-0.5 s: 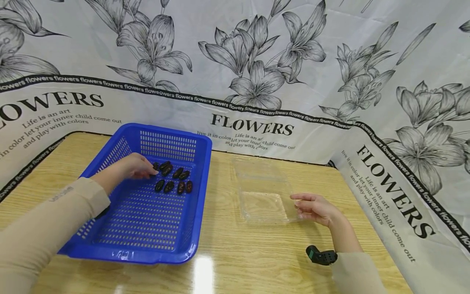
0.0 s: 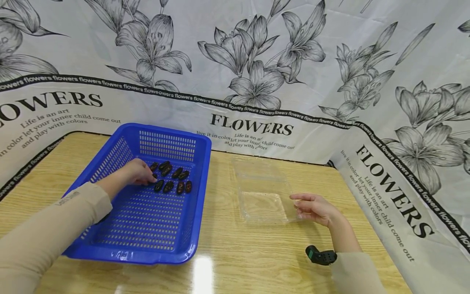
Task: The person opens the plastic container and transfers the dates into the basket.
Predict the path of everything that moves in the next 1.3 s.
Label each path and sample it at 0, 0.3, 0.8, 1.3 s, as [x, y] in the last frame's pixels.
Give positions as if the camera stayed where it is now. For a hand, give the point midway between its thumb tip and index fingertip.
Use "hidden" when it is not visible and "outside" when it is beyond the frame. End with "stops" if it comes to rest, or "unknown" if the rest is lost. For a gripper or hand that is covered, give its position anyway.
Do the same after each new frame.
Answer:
left hand: [163, 179] [161, 180] [161, 180] [161, 168]

